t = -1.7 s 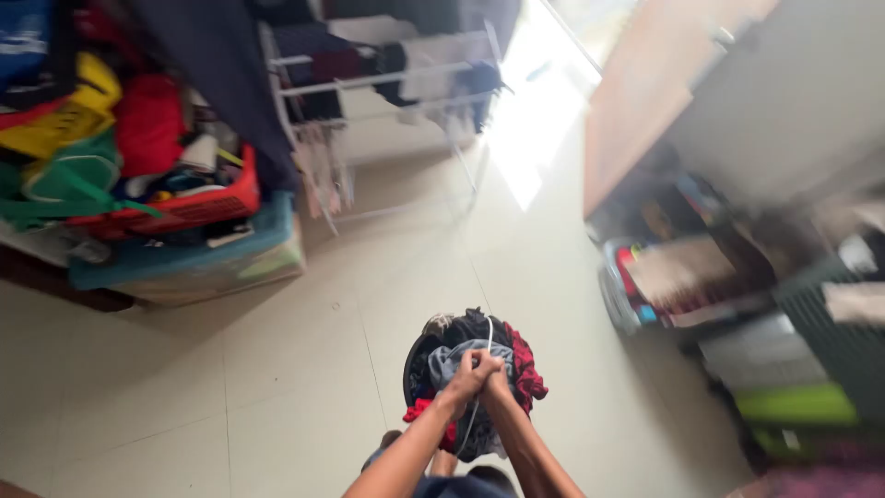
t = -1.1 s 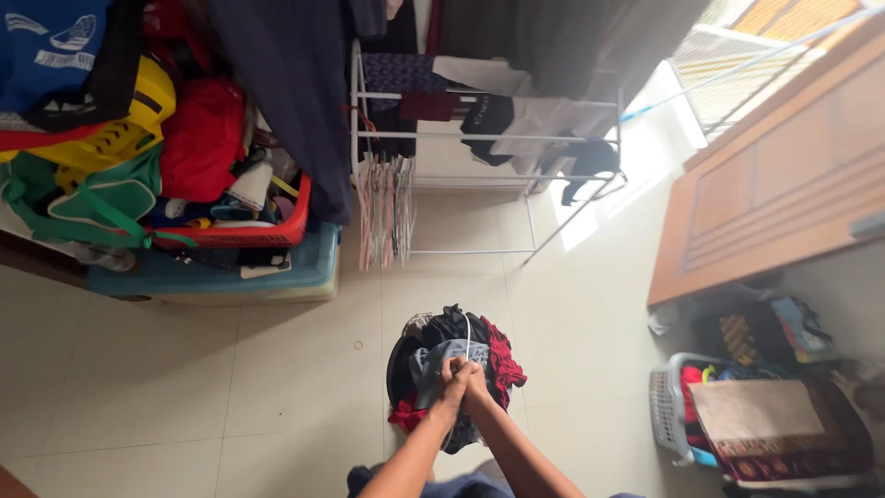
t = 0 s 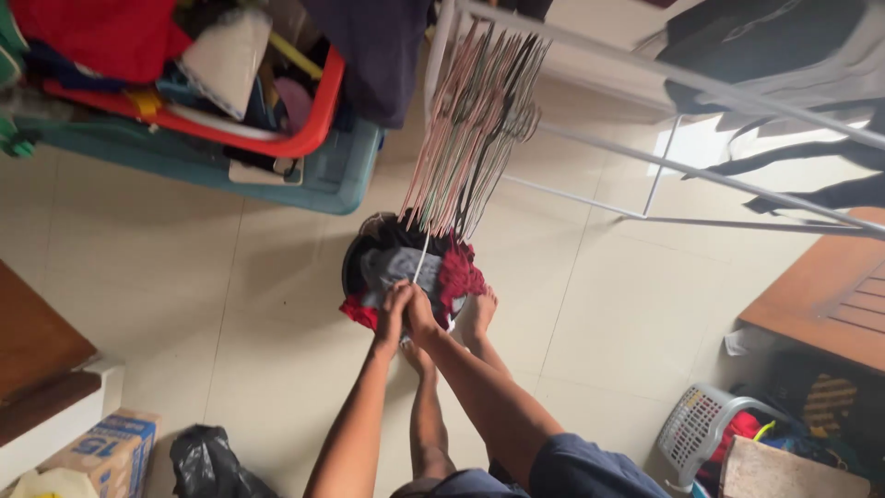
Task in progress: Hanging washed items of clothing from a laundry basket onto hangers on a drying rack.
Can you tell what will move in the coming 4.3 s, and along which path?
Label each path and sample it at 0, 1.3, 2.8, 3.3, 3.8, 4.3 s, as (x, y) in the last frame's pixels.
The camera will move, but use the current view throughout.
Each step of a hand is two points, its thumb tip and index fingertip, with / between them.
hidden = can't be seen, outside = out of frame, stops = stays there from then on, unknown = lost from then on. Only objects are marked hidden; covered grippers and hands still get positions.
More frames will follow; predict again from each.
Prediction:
black laundry bucket: (402, 274) (418, 296) stops
maroon underwear: (459, 275) (516, 418) outside outside outside (454, 403)
gray underwear: (397, 268) (435, 331) stops
left hand: (412, 294)/(415, 289) (523, 411)/(492, 358) (411, 492)/(406, 473) outside outside (343, 375)/(330, 356)
right hand: (406, 294)/(397, 290) (566, 450)/(556, 420) outside outside outside/(530, 462) (512, 250)/(495, 254)

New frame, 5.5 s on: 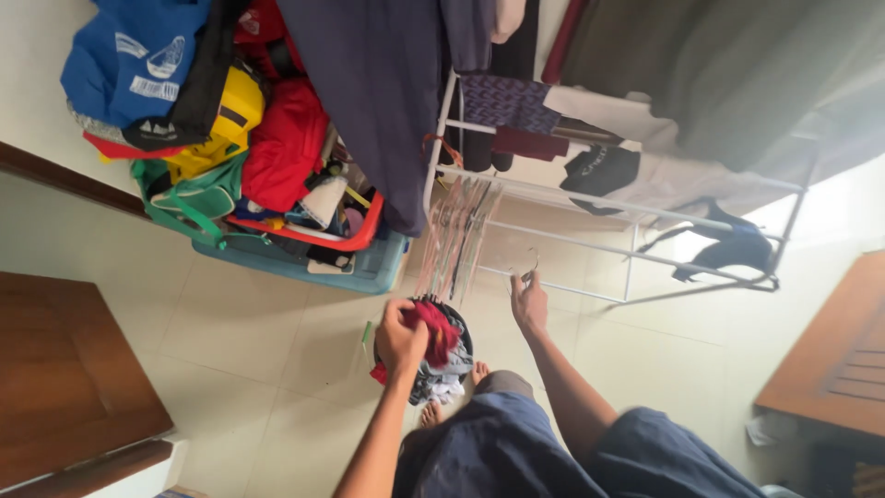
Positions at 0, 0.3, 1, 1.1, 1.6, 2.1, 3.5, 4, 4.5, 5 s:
maroon underwear: (434, 332) (420, 314) (435, 353) (428, 375) (433, 369) (382, 328) (483, 331) (549, 359) (578, 291) (616, 286)
pale blue wire hanger: (531, 284) (448, 349) (450, 419) (449, 423) (470, 391) (372, 313) (473, 329) (576, 313) (581, 280) (637, 266)
left hand: (421, 322)/(414, 308) (398, 304)/(384, 293) (437, 412)/(434, 338) (405, 407)/(412, 377) (405, 372)/(415, 349) (285, 296)/(295, 291) (463, 335)/(465, 332) (563, 342)/(558, 306) (496, 303)/(493, 281) (434, 273)/(432, 258)
right hand: (518, 278)/(525, 281) (482, 377)/(481, 360) (444, 391)/(433, 370) (445, 410)/(433, 376) (497, 368)/(441, 342) (469, 417)/(484, 401) (508, 357)/(523, 339) (608, 353)/(602, 340) (599, 289)/(598, 292) (635, 319)/(653, 307)

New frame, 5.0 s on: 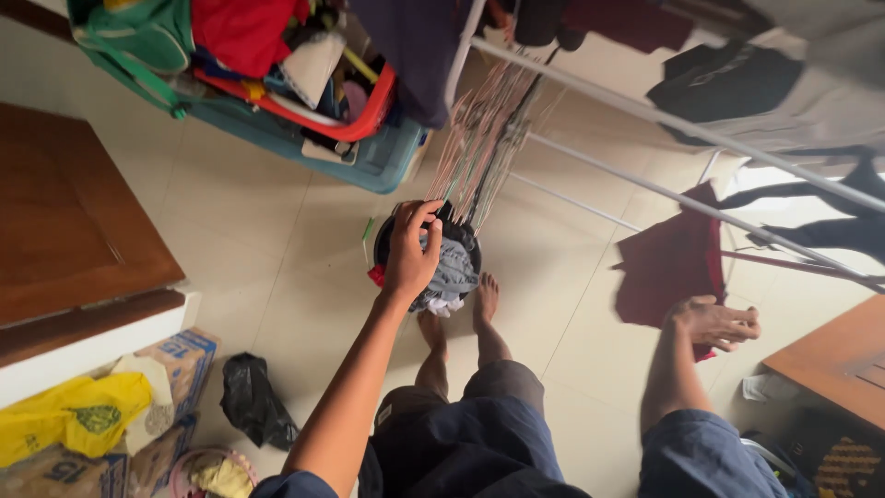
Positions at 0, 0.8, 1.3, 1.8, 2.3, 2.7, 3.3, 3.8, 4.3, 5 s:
gray underwear: (451, 264) (425, 247) (405, 277) (383, 312) (357, 366) (364, 325) (417, 314) (432, 276) stops
pink plastic hanger: hidden hidden hidden hidden hidden hidden hidden (497, 160) (535, 183) (541, 200)
left hand: (438, 223)/(440, 203) (391, 261)/(392, 250) (393, 301)/(386, 276) (379, 316)/(354, 293) (260, 345)/(253, 333) (266, 297)/(250, 285) (389, 300)/(371, 270) (410, 297)/(399, 266) (401, 289)/(393, 257) (398, 282)/(383, 255)
right hand: (679, 291)/(707, 283) (442, 274)/(447, 258) (437, 269)/(430, 262) (382, 345)/(369, 286) (438, 345)/(406, 312) (460, 310)/(430, 288) (507, 195)/(493, 186) (509, 150)/(513, 144) (558, 181)/(554, 174) (550, 179)/(555, 179)

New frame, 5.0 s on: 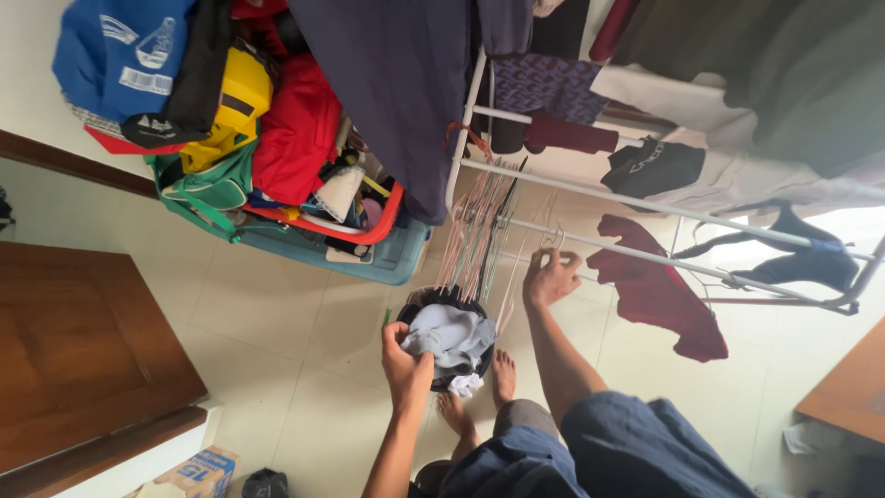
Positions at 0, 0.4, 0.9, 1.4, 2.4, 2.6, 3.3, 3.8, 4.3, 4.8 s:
gray underwear: (448, 339) (450, 348) (444, 352) (419, 383) (414, 368) (417, 362) (535, 410) (686, 441) (670, 324) (619, 293)
pink plastic hanger: (532, 270) (529, 369) (462, 441) outside (365, 431) (400, 415) (519, 494) (715, 424) (704, 302) (672, 287)
left hand: (423, 350)/(409, 328) (423, 332)/(413, 321) (421, 338)/(398, 315) (418, 388)/(395, 384) (290, 382)/(282, 375) (288, 401)/(279, 389) (461, 478)/(452, 443) (526, 435)/(530, 409) (507, 377)/(511, 368) (526, 350)/(529, 343)
right hand: (537, 252)/(541, 251) (542, 324)/(545, 325) (502, 457)/(493, 434) (508, 486)/(417, 451) (451, 490)/(446, 445) (462, 429)/(485, 424) (574, 466)/(589, 466) (751, 441)/(757, 437) (696, 319)/(697, 328) (661, 312)/(658, 316)

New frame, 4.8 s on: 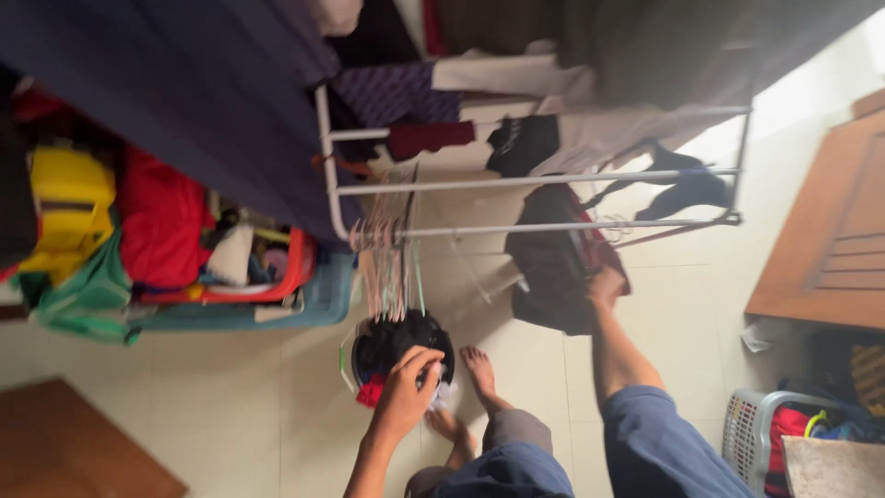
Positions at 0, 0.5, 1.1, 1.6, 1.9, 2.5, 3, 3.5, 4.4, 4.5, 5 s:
gray underwear: (552, 259) (574, 248) stops
black Calvin Klein underwear: hidden (374, 338) (339, 365) outside outside outside (321, 497) (288, 444) outside outside outside
thin white wire hanger: (467, 266) (467, 266) (467, 266) hidden hidden hidden hidden (467, 296) (342, 492) (346, 479) outside
left hand: (434, 363)/(438, 354) (381, 403)/(385, 395) (371, 432)/(373, 426) (350, 446)/(333, 427) (316, 460)/(302, 446) (281, 432)/(265, 425) (353, 435)/(334, 414) (326, 394)/(306, 384) (247, 497)/(245, 495) outside outside
right hand: (588, 267)/(586, 272) (486, 327)/(496, 315) (398, 358)/(387, 350) (333, 431)/(323, 402) (316, 478)/(309, 422) (458, 393)/(428, 379) (460, 275)/(461, 259) (455, 264)/(461, 271) (360, 492)/(322, 460) (355, 485)/(351, 422) outside

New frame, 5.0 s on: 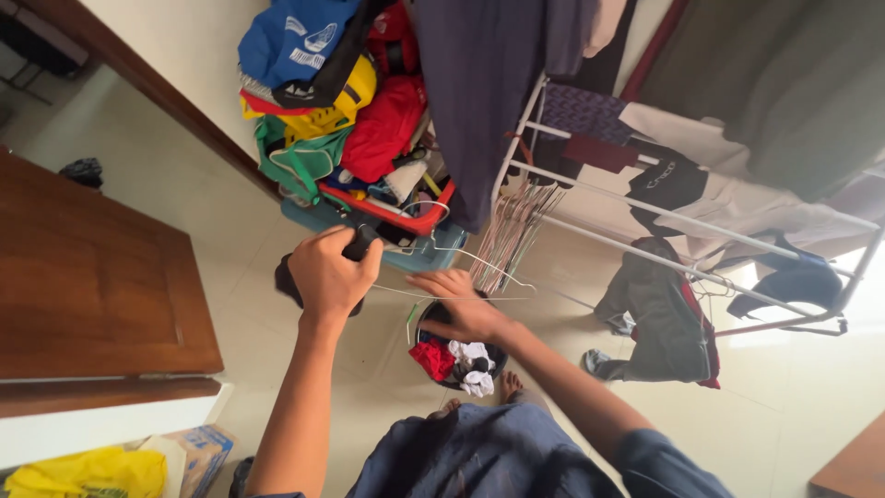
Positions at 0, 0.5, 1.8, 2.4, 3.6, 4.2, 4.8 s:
black Calvin Klein underwear: (325, 266) (386, 297) (461, 285) (503, 305) (485, 293) (659, 294) (645, 270)
thin white wire hanger: (436, 270) (389, 251) (467, 251) (502, 265) (516, 274) (690, 296) (687, 275)
left hand: (374, 238)/(353, 254) (322, 245)/(306, 262) (434, 306)/(416, 270) (488, 280)/(481, 229) (514, 270)/(506, 267) (539, 329)/(545, 320) (484, 299)/(486, 293)
right hand: (422, 329)/(409, 278) (472, 328)/(469, 304) (480, 260)/(480, 252) (492, 275)/(488, 261) (532, 295)/(521, 271) (673, 327)/(674, 307) (621, 313)/(626, 296)

